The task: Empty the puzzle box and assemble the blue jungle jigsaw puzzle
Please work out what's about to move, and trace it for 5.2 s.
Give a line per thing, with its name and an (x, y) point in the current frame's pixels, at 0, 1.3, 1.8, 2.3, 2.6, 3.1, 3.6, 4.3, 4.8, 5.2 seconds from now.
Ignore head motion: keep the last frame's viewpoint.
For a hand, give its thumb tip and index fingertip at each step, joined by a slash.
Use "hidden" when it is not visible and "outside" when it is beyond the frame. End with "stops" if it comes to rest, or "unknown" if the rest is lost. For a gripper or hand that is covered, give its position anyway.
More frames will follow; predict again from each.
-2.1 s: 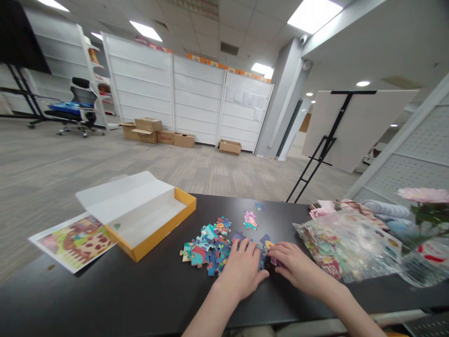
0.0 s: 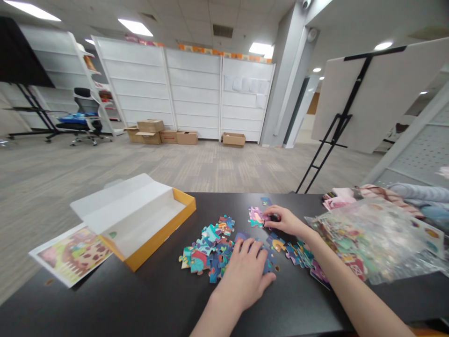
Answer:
pink and purple puzzle piece: (319, 272) (321, 272) (318, 260) (267, 205) (264, 211) stops
right hand: (265, 222)/(263, 217) (326, 276)/(331, 271) (320, 262)/(324, 263) (270, 203)/(269, 199) (266, 206)/(264, 204) (265, 209)/(262, 208) (269, 209)/(266, 209) (270, 205)/(266, 202) (268, 203)/(264, 202) (266, 204)/(262, 205)

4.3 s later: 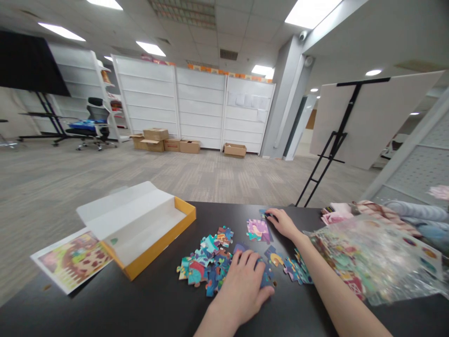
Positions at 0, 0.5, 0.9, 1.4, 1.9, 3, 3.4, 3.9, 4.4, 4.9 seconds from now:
left hand: (275, 290)/(267, 269) (275, 289)/(267, 268) (275, 289)/(267, 268) (275, 289)/(267, 267) (275, 289)/(267, 267) (275, 289)/(267, 268) (274, 289)/(267, 268) (272, 289)/(267, 269) (270, 295)/(265, 277) (263, 284)/(262, 269)
right hand: (269, 217)/(265, 214) (267, 215)/(263, 214) (265, 217)/(261, 218) (267, 218)/(261, 220) (264, 220)/(257, 218) (259, 244)/(255, 223) (261, 238)/(258, 220) (297, 254)/(291, 241) (308, 271)/(303, 259) (300, 255)/(298, 254)

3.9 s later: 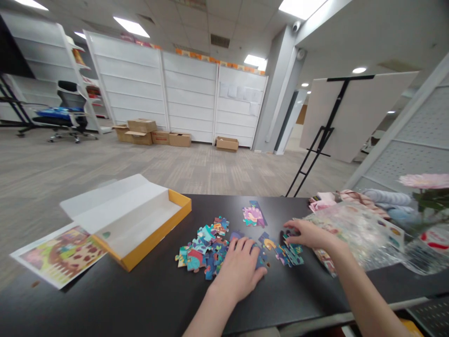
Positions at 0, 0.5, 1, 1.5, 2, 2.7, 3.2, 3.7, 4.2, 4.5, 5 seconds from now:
blue puzzle piece with yellow streaks: hidden hidden hidden hidden hidden hidden hidden (284, 261) (260, 232) (247, 207) (246, 201)
left hand: (267, 269)/(262, 252) (265, 274)/(261, 259) (258, 266)/(257, 252) (265, 277)/(268, 273) (275, 304)/(269, 287) (272, 290)/(268, 278) (272, 283)/(267, 274) (269, 275)/(267, 265) (257, 250)/(252, 229) (242, 241)/(244, 233) (246, 248)/(249, 250)
right hand: (288, 238)/(283, 228) (298, 252)/(293, 243) (291, 238)/(289, 238) (278, 257)/(279, 254) (286, 271)/(283, 255) (291, 271)/(281, 252) (294, 274)/(286, 258) (287, 265)/(286, 256) (267, 236)/(263, 229) (251, 206)/(251, 203) (250, 199)/(247, 199)

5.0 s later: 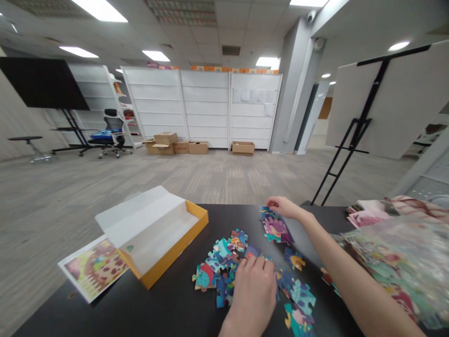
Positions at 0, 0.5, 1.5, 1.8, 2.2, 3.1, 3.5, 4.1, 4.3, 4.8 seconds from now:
dark blue striped edge puzzle piece: hidden hidden hidden hidden hidden hidden hidden (236, 247) (251, 220) (259, 214)
left hand: (270, 272)/(273, 275) (271, 274)/(274, 276) (272, 274)/(274, 275) (272, 275)/(273, 276) (278, 284)/(278, 287) (214, 273)/(220, 259) (233, 300)/(239, 279) (235, 256)/(235, 246) (251, 230)/(252, 221) (256, 219)/(259, 213)
right hand: (271, 209)/(268, 209) (272, 209)/(267, 209) (280, 222)/(278, 220) (294, 252)/(297, 249) (291, 228)/(298, 236) (291, 225)/(297, 236) (291, 223)/(297, 235) (282, 226)/(281, 220) (280, 228)/(278, 222) (280, 228)/(278, 223)

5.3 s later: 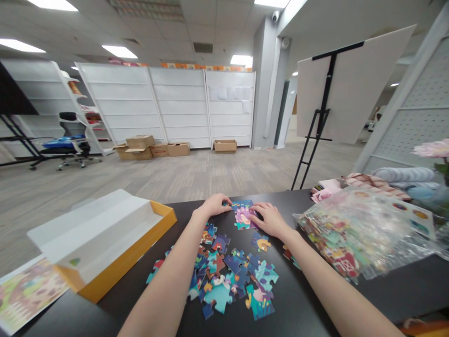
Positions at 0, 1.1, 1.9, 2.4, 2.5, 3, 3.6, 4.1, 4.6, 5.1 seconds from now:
teal and blue puzzle piece: hidden hidden hidden hidden hidden (234, 274) (221, 245) (227, 211) stops
left hand: (230, 208)/(232, 206) (214, 222)/(217, 212) (240, 272)/(243, 253) (209, 259)/(221, 234) (192, 257)/(205, 236) (238, 290)/(244, 262) (225, 256)/(228, 231) (228, 215)/(229, 205) (232, 217)/(232, 214) (231, 217)/(231, 206)
right hand: (250, 216)/(250, 211) (268, 192)/(258, 200) (262, 198)/(258, 207) (260, 199)/(257, 208) (260, 200)/(257, 208) (259, 201)/(257, 209) (257, 202)/(256, 211) stops

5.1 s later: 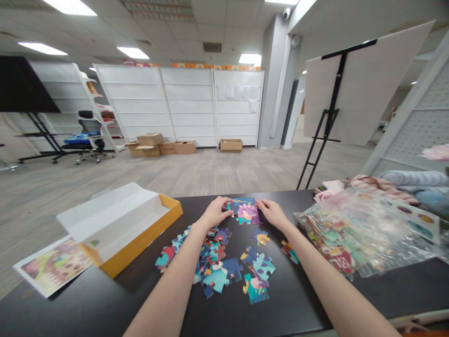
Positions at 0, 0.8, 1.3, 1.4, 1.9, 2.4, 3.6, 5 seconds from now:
teal puzzle piece with pink figure: (257, 289) (257, 289) (257, 289) (257, 289) (257, 289) (257, 289) (257, 289) (231, 282)
left hand: (232, 213)/(233, 203) (231, 207)/(227, 200) (231, 206)/(226, 202) (231, 207)/(228, 202) (233, 211)/(233, 205) (233, 213)/(234, 208) (208, 219)/(211, 208) (226, 288)/(234, 276)
right hand: (257, 201)/(257, 210) (256, 202)/(257, 211) (256, 204)/(256, 209) (256, 204)/(256, 209) (257, 206)/(256, 209) (256, 206)/(255, 209) (257, 207)/(255, 209) (254, 214)/(259, 219)

